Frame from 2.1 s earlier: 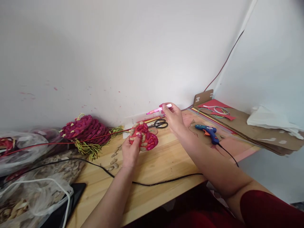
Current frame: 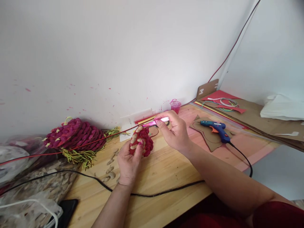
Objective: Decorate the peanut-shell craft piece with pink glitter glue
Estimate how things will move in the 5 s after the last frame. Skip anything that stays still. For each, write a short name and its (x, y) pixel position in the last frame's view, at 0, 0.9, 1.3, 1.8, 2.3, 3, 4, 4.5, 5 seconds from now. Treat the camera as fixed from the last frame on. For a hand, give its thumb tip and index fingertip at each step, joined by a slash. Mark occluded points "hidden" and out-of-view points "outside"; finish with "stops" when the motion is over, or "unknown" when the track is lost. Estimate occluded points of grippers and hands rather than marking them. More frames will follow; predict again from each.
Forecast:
pink and white glue pen: (156, 122) (158, 120) (159, 119) (158, 119) (153, 125) (152, 128) (150, 129) stops
right hand: (157, 120)/(156, 121) (159, 118)/(158, 118) (160, 116)/(159, 118) (159, 116)/(159, 117) (152, 125)/(151, 126) (151, 128)/(149, 129) (150, 130)/(148, 132) stops

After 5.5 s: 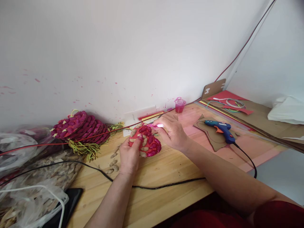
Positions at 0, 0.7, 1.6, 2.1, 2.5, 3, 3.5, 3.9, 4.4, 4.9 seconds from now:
pink and white glue pen: (155, 125) (153, 129) (152, 132) (157, 124) (157, 121) (160, 119) (163, 116) (164, 115) (166, 114) (167, 113)
right hand: (154, 126)/(153, 129) (152, 130)/(151, 132) (151, 132)/(150, 133) (155, 124)/(154, 125) (158, 121)/(156, 122) (161, 117)/(160, 118) (163, 113)/(164, 114) (166, 110)/(167, 113) (167, 109)/(167, 112) (169, 108)/(169, 112)

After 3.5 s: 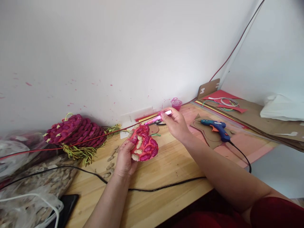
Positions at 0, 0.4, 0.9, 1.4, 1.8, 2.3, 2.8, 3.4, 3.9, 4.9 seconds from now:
right hand: (159, 114)/(160, 115) (162, 111)/(163, 114) (163, 110)/(163, 114) (164, 109)/(165, 113) (162, 111)/(162, 114) (157, 119)/(156, 119) (157, 119)/(156, 120) (157, 119)/(156, 120) (157, 120)/(156, 121) (161, 112)/(162, 115)

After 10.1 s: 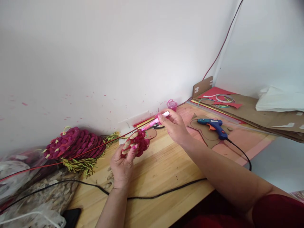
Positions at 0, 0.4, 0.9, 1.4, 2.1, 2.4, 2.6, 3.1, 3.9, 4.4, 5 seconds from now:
pink and white glue pen: (156, 120) (156, 121) (156, 122) (155, 123) (154, 125) (154, 124) (154, 124) (156, 121) (157, 120) (155, 121) (152, 126)
right hand: (157, 115)/(159, 118) (156, 115)/(158, 118) (157, 117)/(156, 119) (156, 120)/(155, 122) (155, 122)/(154, 124) (155, 121)/(155, 124) (155, 121)/(154, 124) (158, 116)/(157, 118) (159, 115)/(158, 118) (157, 118)/(156, 119) (152, 124)/(151, 126)

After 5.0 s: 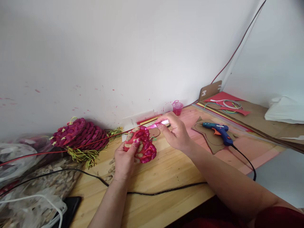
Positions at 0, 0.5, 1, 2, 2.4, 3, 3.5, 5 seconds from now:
pink and white glue pen: (158, 124) (161, 120) (157, 126) (180, 98) (179, 101) (183, 98) (159, 123) (161, 130)
left hand: (139, 140)/(136, 137) (139, 140)/(134, 134) (142, 141)/(139, 138) (144, 142)/(141, 138) (144, 142)/(141, 137) (144, 141)/(143, 140) (145, 143)/(145, 145) (145, 144)/(147, 146)
right hand: (159, 122)/(158, 124) (162, 116)/(162, 117) (156, 125)/(154, 127) (177, 99)/(179, 100) (177, 102)/(179, 103) (182, 96)/(183, 99) (159, 120)/(160, 120) (162, 130)/(160, 129)

